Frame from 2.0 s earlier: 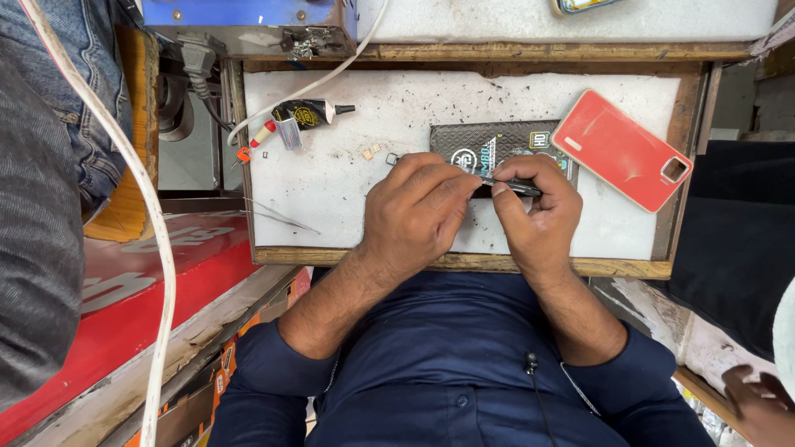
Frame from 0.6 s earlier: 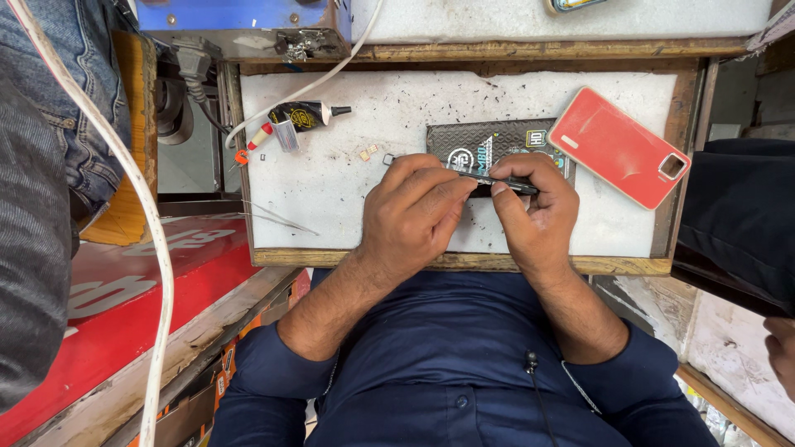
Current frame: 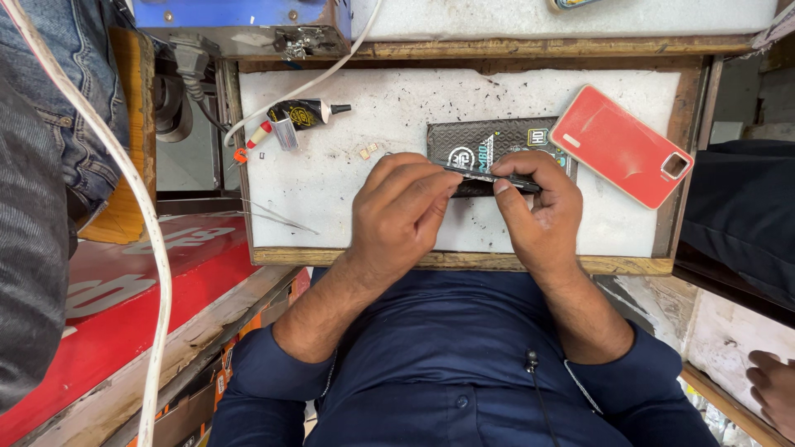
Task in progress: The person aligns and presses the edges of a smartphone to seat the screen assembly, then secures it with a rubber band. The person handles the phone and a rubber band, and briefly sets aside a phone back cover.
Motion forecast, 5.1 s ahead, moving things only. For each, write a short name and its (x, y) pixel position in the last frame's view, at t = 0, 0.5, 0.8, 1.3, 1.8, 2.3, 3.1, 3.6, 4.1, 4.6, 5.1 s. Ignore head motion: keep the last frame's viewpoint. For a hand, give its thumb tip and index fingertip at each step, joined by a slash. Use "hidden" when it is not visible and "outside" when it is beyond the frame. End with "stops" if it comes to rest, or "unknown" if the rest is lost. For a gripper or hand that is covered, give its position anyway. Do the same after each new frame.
black smartphone: (472, 176) (472, 165) (465, 176) (455, 189) (467, 186) (498, 162) (463, 168) (447, 157) (445, 167) (435, 167) (432, 178)
thin metal pry blade: hidden (430, 192) (420, 192) (421, 210) (401, 206) (390, 209) (388, 210) (416, 187) (422, 185) (428, 182) (436, 204)
left hand: (452, 187)/(452, 175) (422, 200)/(418, 198) (418, 208)/(414, 205) (410, 221)/(408, 217) (387, 211)/(383, 208) (377, 199)/(379, 190) (378, 202)/(380, 193) (414, 195)/(420, 178) (435, 181)/(431, 173) (419, 183)/(413, 180) (434, 213)/(423, 213)
right hand: (501, 185)/(500, 171) (500, 181)/(507, 161) (499, 189)/(503, 174) (491, 212)/(489, 203) (499, 196)/(506, 188) (520, 178)/(533, 166) (487, 184)/(495, 170) (471, 180)/(484, 162) (462, 183)/(481, 160) (448, 200)/(471, 180) (455, 198)/(470, 186)

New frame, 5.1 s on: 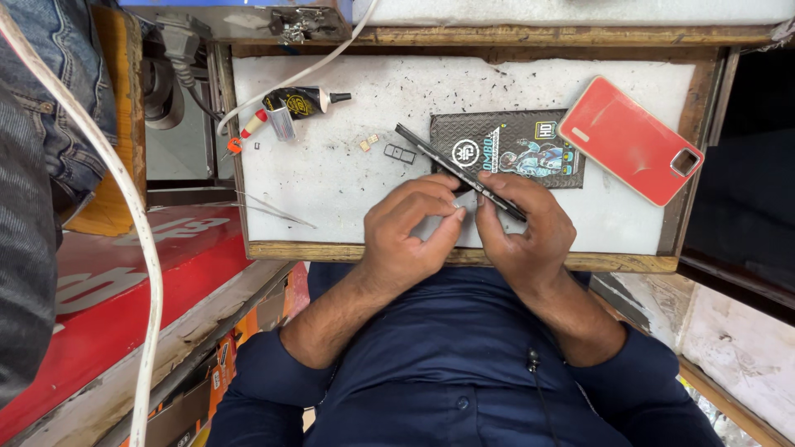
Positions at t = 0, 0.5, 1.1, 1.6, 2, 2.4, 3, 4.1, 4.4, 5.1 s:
black smartphone: (460, 173) (457, 172) (456, 173) (456, 173) (458, 173) (463, 169) (474, 172) (484, 189) stops
left hand: (459, 211)/(449, 210) (466, 215)/(452, 214) (462, 211)/(450, 211) (463, 211)/(451, 210) (457, 208)/(449, 210) (426, 181)/(438, 165) (460, 175)/(467, 152) (462, 198)/(467, 187) (458, 196)/(466, 186) (461, 205)/(469, 195)
right hand: (481, 195)/(502, 184) (483, 195)/(499, 194) (478, 197)/(492, 194) (483, 197)/(491, 191) (484, 199)/(482, 192) (487, 188)/(493, 179) (495, 192)/(496, 171) (481, 200)/(504, 178) (480, 200)/(504, 177) (491, 200)/(509, 182)

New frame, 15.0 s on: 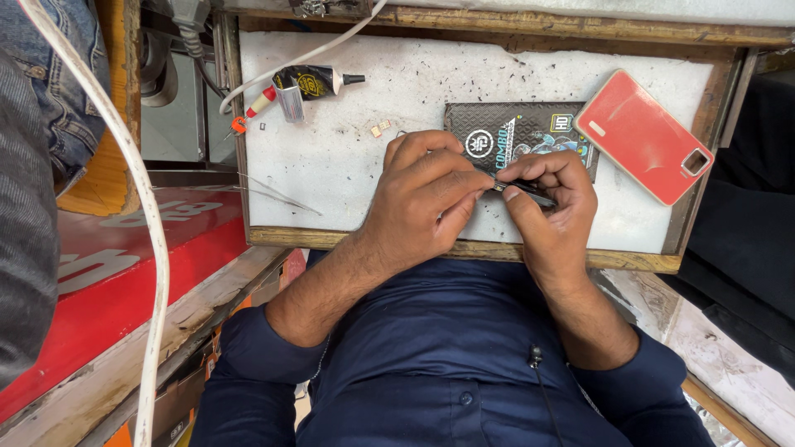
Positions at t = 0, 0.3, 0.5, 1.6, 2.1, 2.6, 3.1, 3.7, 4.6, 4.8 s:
right hand: (508, 192)/(531, 175) (504, 191)/(529, 175) (506, 191)/(530, 175) (511, 194)/(529, 176) (511, 193)/(529, 177) (511, 193)/(531, 177) (507, 189)/(531, 176) (503, 186)/(512, 181) (497, 188)/(523, 181) (497, 187)/(520, 181)

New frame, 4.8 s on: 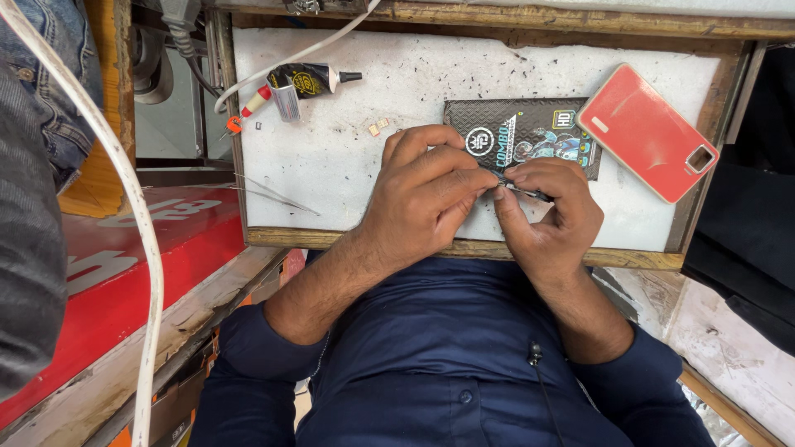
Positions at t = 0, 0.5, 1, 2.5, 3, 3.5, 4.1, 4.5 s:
left hand: (477, 191)/(490, 178) (476, 193)/(485, 177) (487, 194)/(493, 182) (483, 195)/(489, 184) (478, 195)/(489, 185) (475, 198)/(487, 187) (474, 208)/(485, 198) (478, 196)/(488, 184)
right hand: (497, 184)/(521, 179) (499, 184)/(540, 171) (506, 183)/(546, 160) (511, 184)/(528, 168) (511, 183)/(529, 167) (511, 183)/(527, 167) (509, 183)/(529, 166) (512, 182)/(535, 163)

